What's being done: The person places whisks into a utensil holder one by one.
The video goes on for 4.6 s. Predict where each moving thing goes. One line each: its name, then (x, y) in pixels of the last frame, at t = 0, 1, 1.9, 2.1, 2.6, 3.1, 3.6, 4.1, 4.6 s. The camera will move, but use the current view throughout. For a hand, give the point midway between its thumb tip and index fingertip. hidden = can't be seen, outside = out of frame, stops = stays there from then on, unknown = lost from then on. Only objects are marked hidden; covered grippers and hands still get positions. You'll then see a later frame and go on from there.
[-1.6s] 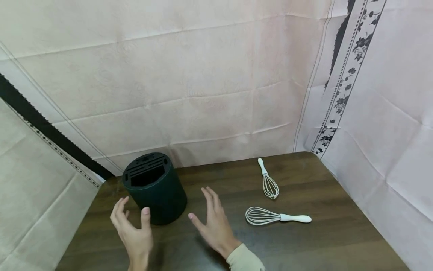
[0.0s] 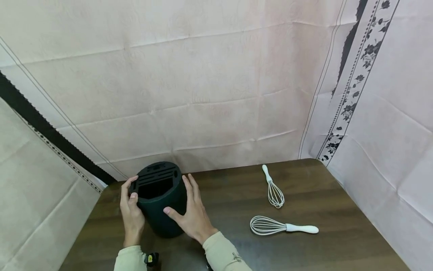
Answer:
dark green cylindrical utensil holder: (161, 199) (178, 204) (206, 196) (213, 195) (220, 193) (221, 193) (223, 193) (222, 192) (221, 188)
left hand: (133, 183) (151, 186) (188, 181) (195, 179) (203, 176) stops
right hand: (174, 191) (190, 189) (219, 180) (225, 179) (234, 178) (236, 180) (235, 181) (236, 182) (236, 177)

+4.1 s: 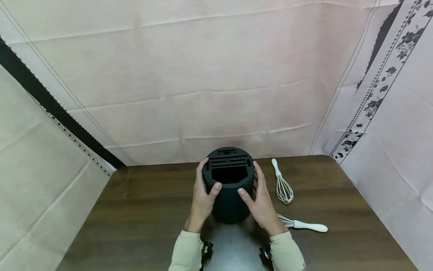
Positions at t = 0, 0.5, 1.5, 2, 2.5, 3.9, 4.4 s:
white balloon whisk: (292, 224) (292, 224) (292, 224) (292, 224) (292, 224) (284, 215) (282, 209)
right hand: (245, 175) (245, 171) (251, 171) (275, 194) (290, 217) (281, 217) (279, 210)

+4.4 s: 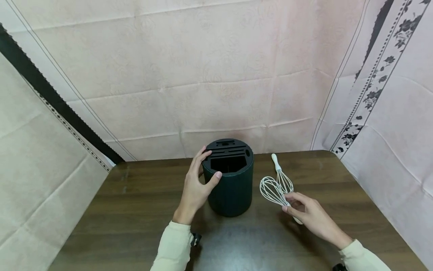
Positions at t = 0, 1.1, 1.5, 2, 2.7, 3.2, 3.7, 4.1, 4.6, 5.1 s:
white balloon whisk: (283, 202) (281, 191) (282, 185) (278, 178) (273, 169) (270, 159) (268, 149) (266, 139) (261, 130) (254, 130)
right hand: (280, 203) (277, 192) (278, 183) (274, 176) (269, 166) (267, 158) (264, 146) (264, 136) (257, 126) (252, 123)

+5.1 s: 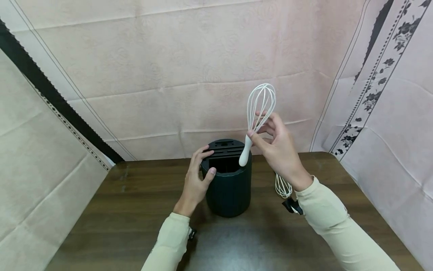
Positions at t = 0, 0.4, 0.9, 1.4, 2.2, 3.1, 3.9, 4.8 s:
white balloon whisk: (253, 130) (249, 134) (245, 140) (243, 143) (243, 149) (240, 156) (236, 162) (242, 149)
right hand: (251, 123) (248, 126) (242, 127) (243, 127) (241, 133) (236, 138) (233, 145) (245, 128)

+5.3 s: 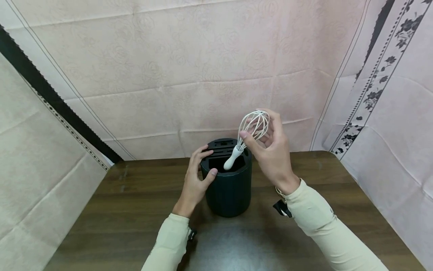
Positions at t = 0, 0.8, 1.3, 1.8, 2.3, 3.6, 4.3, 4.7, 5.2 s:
white balloon whisk: (242, 145) (222, 158) (217, 159) (217, 161) (223, 165) stops
white balloon whisk: (278, 168) (278, 168) (278, 168) (278, 168) (278, 168) (278, 168) (289, 174) (288, 180) (284, 179)
right hand: (246, 123) (217, 141) (211, 151) (209, 155) (221, 144) (284, 166) (277, 186) (270, 194) (270, 184)

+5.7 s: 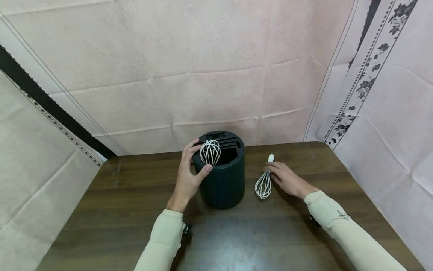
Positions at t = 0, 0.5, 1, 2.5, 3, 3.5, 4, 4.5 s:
white balloon whisk: (267, 173) (270, 176) (273, 180) (263, 187) (254, 176) (244, 161) (236, 147) (246, 127)
right hand: (266, 173) (268, 178) (270, 183) (264, 184) (260, 174) (257, 156) (257, 140) (263, 117)

